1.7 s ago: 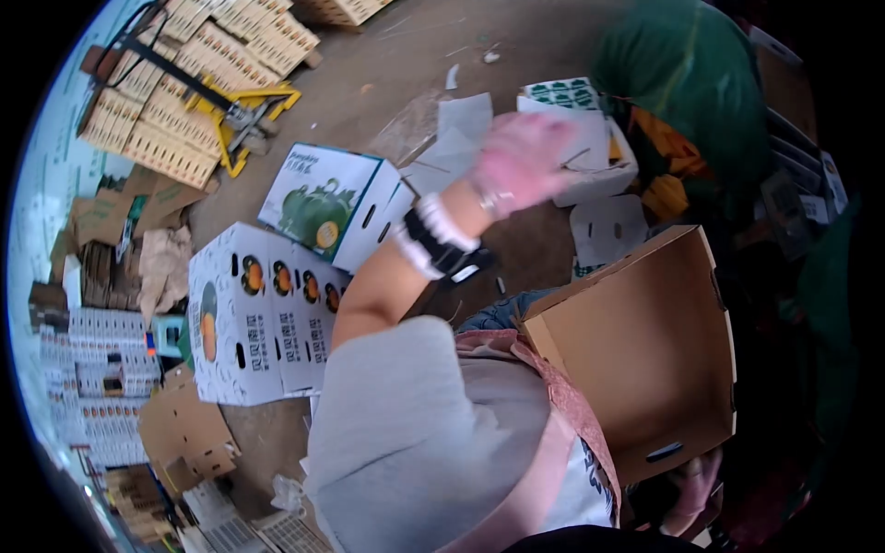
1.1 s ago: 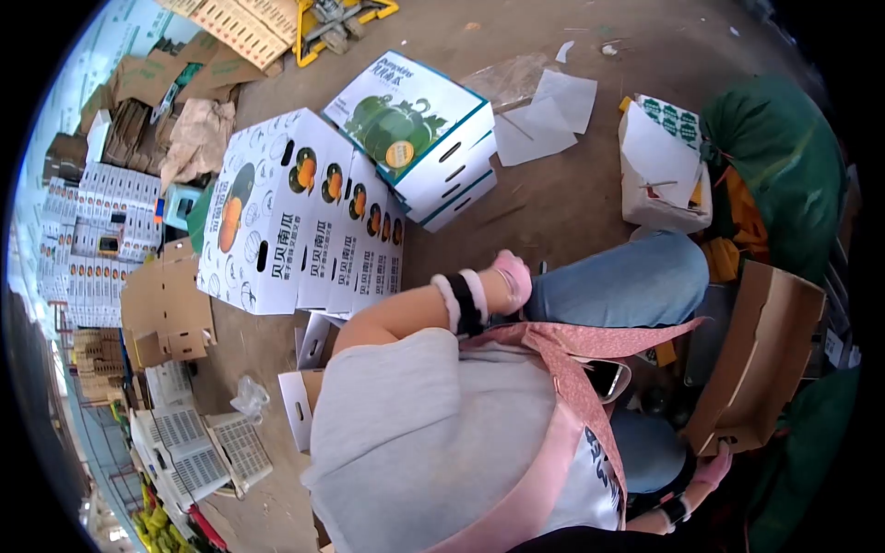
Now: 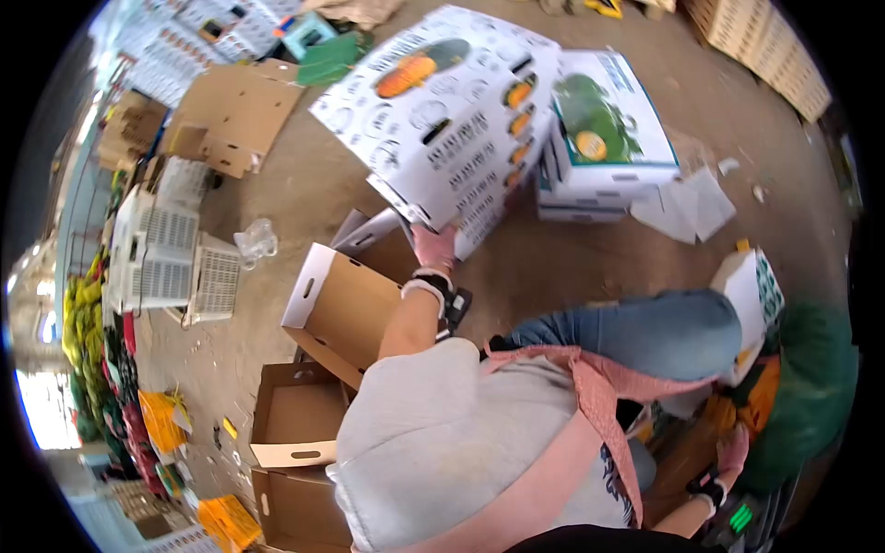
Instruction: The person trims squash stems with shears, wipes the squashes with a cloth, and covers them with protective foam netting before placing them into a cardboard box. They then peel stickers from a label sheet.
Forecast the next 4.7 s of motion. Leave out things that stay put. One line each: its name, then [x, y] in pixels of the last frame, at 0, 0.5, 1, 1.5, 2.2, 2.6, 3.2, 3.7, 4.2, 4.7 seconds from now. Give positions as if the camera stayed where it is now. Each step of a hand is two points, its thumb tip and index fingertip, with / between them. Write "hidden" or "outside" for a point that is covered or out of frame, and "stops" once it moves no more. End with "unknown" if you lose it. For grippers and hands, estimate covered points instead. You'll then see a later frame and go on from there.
stack of white pumpkin-print box lids: [445, 118] [436, 103] [431, 95] [436, 96] [437, 100] [438, 108] [438, 107] [436, 115] [443, 124] [417, 130]
left hand: [460, 224]/[420, 222] [448, 227]/[430, 219] [369, 179]/[380, 174] [365, 184]/[378, 180] [364, 198]/[375, 195] [365, 196]/[377, 194] [361, 199]/[372, 197] [363, 217]/[372, 215] [369, 234]/[376, 232] [371, 233]/[379, 234]
right hand: [734, 434]/[738, 422] [675, 221]/[673, 177] [509, 153]/[522, 132] [550, 123]/[535, 123] [549, 123]/[527, 114] [552, 131]/[530, 122] [552, 129]/[529, 122] [549, 134]/[530, 123] [554, 136]/[536, 127] [537, 144]/[528, 146]

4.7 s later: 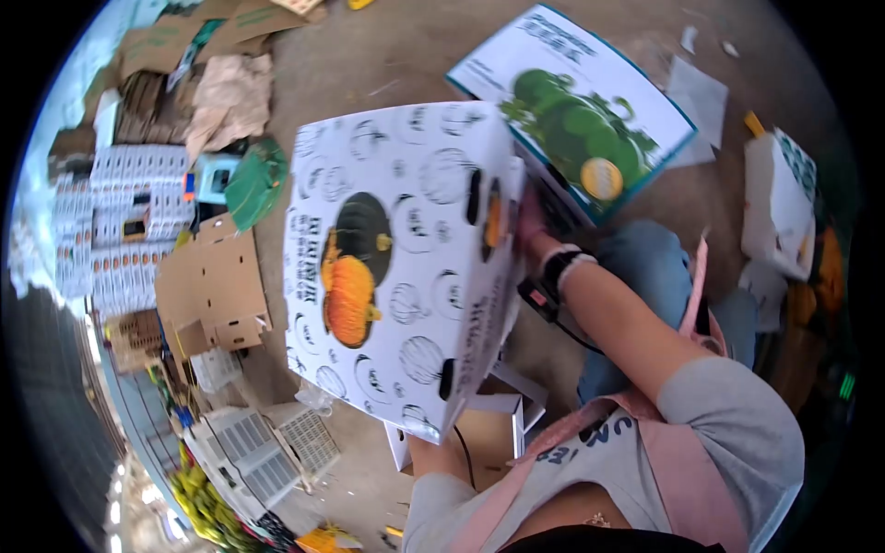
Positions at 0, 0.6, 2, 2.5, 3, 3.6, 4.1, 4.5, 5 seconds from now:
stack of white pumpkin-print box lids: [394, 263] [496, 237] [496, 237] hidden hidden hidden hidden hidden hidden
brown cardboard tray box: hidden [732, 500] [704, 512] outside [718, 534] stops
small yellow rectangular pad: hidden hidden [743, 358] [743, 358] [743, 358] [773, 363] [819, 261] [813, 244] [813, 244]
black foam net sleeves: hidden hidden hidden hidden [766, 458] [763, 444] [741, 440] [714, 427] [728, 448]
left hand: [420, 365]/[426, 356] [526, 281]/[528, 280] [719, 221]/[714, 211] [770, 303]/[773, 302] [733, 345]/[730, 348] [787, 363]/[786, 362] [819, 296]/[838, 296] [808, 355]/[822, 356] [796, 355]/[808, 359]
right hand: [523, 182]/[511, 183] [636, 233]/[606, 219] [680, 513]/[684, 507] [653, 551]/[651, 552] [725, 510]/[729, 512] [763, 429]/[757, 434] [728, 442]/[726, 443] [699, 429]/[697, 429] [720, 443]/[717, 450]

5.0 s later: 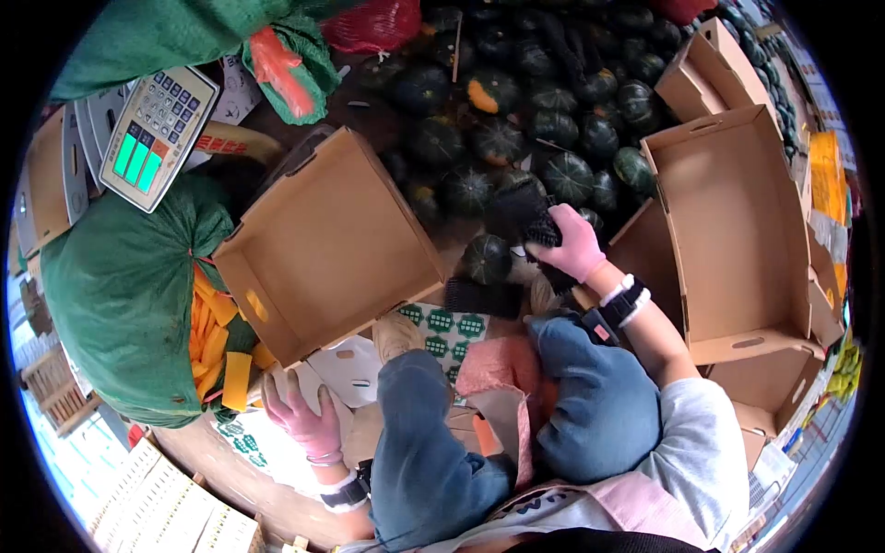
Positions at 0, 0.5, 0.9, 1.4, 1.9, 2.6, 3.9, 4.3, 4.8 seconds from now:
brown cardboard tray box: [730, 232] [742, 214] [742, 237] [710, 220] [722, 192] hidden [764, 273] stops
brown cardboard tray box: [643, 256] [643, 256] [643, 256] [643, 256] [690, 272] [798, 316] [811, 283] stops
brown cardboard tray box: hidden hidden hidden [685, 387] [685, 387] [685, 387] [685, 387] [659, 395] [677, 425]
brown cardboard tray box: [763, 387] [763, 387] [763, 387] [763, 387] [763, 387] [763, 387] [763, 387] [763, 387] [763, 408]
black foam net sleeves: [523, 217] [511, 288] stops
left hand: [321, 386]/[288, 369] [341, 383]/[305, 355] [349, 502]/[304, 501] [386, 529]/[356, 522] [395, 533]/[360, 524] [395, 525]/[353, 517] [396, 524]/[353, 512] [408, 537]/[371, 527] [381, 519]/[360, 507]
right hand: [531, 253]/[541, 217] [580, 243]/[584, 211] [692, 360]/[711, 332] [599, 389]/[594, 376] [688, 309]/[675, 302] [818, 364]/[811, 331] [768, 368]/[766, 366] [677, 332]/[674, 315] [690, 388]/[685, 372]

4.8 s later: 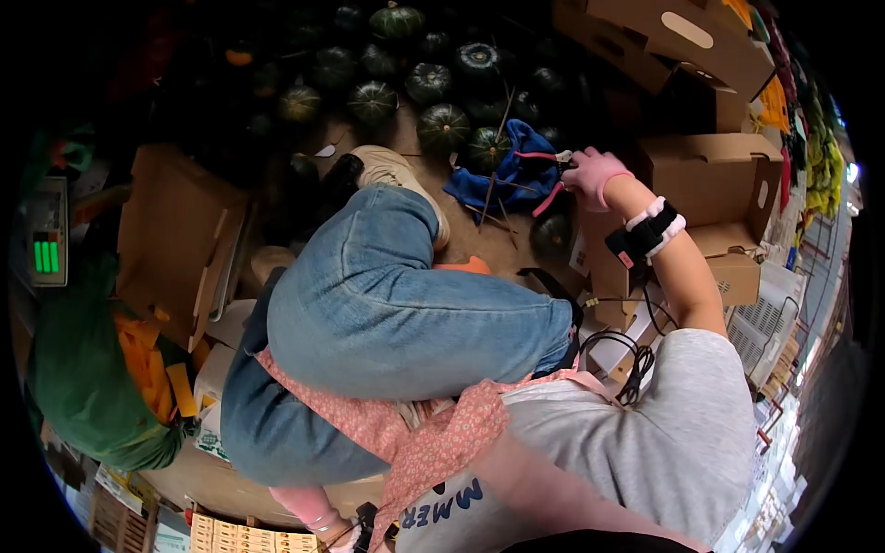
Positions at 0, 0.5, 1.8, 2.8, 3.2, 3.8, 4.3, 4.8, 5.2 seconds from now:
brown cardboard tray box: [611, 256] [612, 207] hidden hidden hidden hidden hidden hidden hidden
brown cardboard tray box: [708, 191] [664, 191] stops
red-handled pruning shears: [559, 169] [554, 158] [509, 212] [479, 210] [483, 116] [521, 53] [328, 71] [286, 46] [287, 49]
blue cloth: [505, 177] [505, 177] [468, 233] [497, 222] stops
dark green squash: [478, 62] [478, 62] [478, 62] [478, 62] [478, 62] [482, 63] [264, 126] [237, 127] [245, 123]
left hand: [298, 457]/[273, 448] [286, 443]/[253, 434] [279, 442]/[250, 432] [291, 438]/[243, 422] [196, 362]/[177, 329] [199, 183]/[168, 173] [202, 112]/[246, 88] [181, 135]/[204, 106] [197, 129]/[211, 105]
right hand: [590, 203]/[575, 187] [543, 153]/[550, 154] [492, 222]/[500, 222] [493, 233]/[504, 232] [478, 155]/[485, 148] [489, 60]/[497, 75] [300, 121]/[268, 79] [265, 116]/[255, 83] [258, 118]/[255, 77]

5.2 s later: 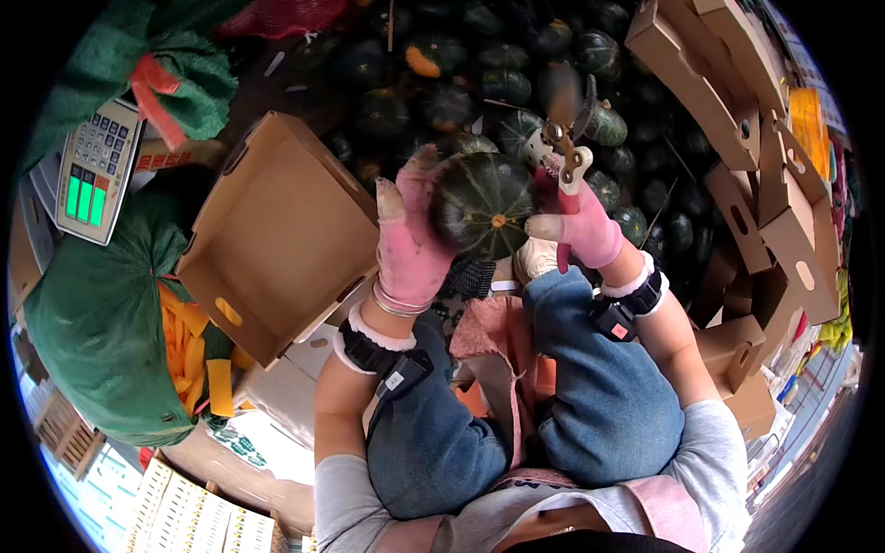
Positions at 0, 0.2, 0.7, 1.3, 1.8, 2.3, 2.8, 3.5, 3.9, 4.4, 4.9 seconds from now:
red-handled pruning shears: [567, 152] [565, 152] [552, 164] [664, 212] [648, 189] [607, 180] [598, 224] [698, 208] [691, 210] [692, 213] [681, 211]
dark green squash: [484, 205] [493, 201] [458, 213] [279, 196] [297, 192] stops
green striped squash: [598, 194] [598, 194] [598, 194] [598, 194] [598, 194] [582, 190] [505, 238] [505, 219] [477, 125] [482, 117] [482, 117]
left hand: [439, 190]/[441, 149] [465, 188]/[453, 144] [442, 213]/[440, 169] [283, 215]/[255, 192] [270, 217]/[251, 191] [467, 231]/[455, 191] [487, 201]/[508, 198] [504, 214]/[501, 190] [498, 207]/[488, 173] [499, 227]/[499, 213] [512, 230]/[513, 219]
right hand: [529, 231]/[513, 153] [524, 216]/[520, 149] [544, 231]/[537, 183] [631, 222]/[637, 221] [624, 205]/[634, 202] [582, 203]/[609, 191] [603, 252]/[604, 220] [669, 195]/[669, 207] [668, 190]/[675, 207] [672, 197]/[674, 209] [654, 181]/[653, 208]

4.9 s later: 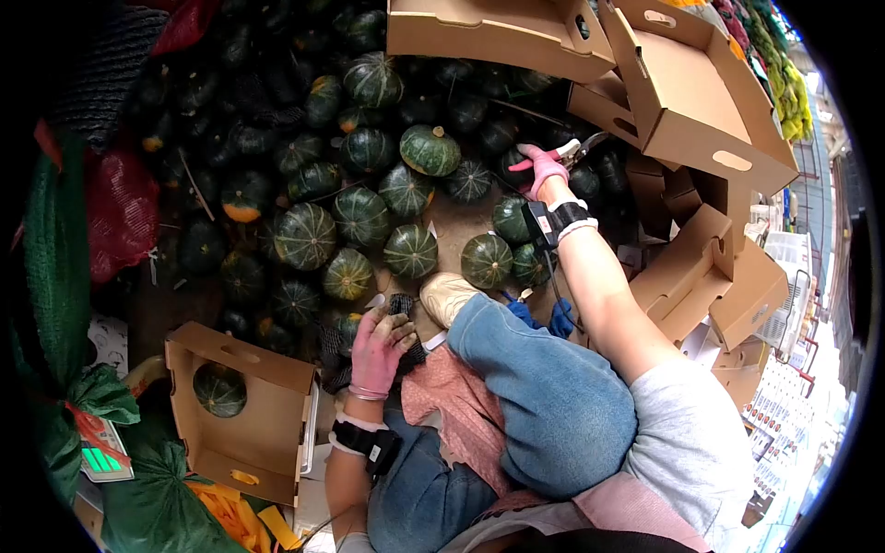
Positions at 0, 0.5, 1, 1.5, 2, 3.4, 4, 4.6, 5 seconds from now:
red-handled pruning shears: [567, 152] [563, 173] [509, 208] [537, 141] [578, 149] [611, 197] [585, 209] [556, 159] [576, 134]
dark green squash: [520, 166] [507, 192] [244, 404] [266, 399] hidden [269, 401] stops
dark green squash: [584, 181] [584, 181] [584, 181] [573, 164] [486, 202] [220, 466] [221, 432] stops
left hand: [384, 318]/[386, 301] [404, 321]/[389, 291] [235, 439]/[224, 403] [267, 406]/[240, 388] [287, 374]/[256, 349] [238, 432]/[206, 431] [238, 445]/[221, 447] [221, 439]/[196, 451] [322, 377]/[299, 350]
right hand: [519, 145]/[540, 167] [540, 186]/[519, 180] [527, 228]/[532, 208] [557, 153]/[561, 129] [541, 178]/[548, 166] [594, 224]/[595, 211] [582, 231]/[591, 219] [564, 180]/[579, 161] [573, 159]/[589, 144]

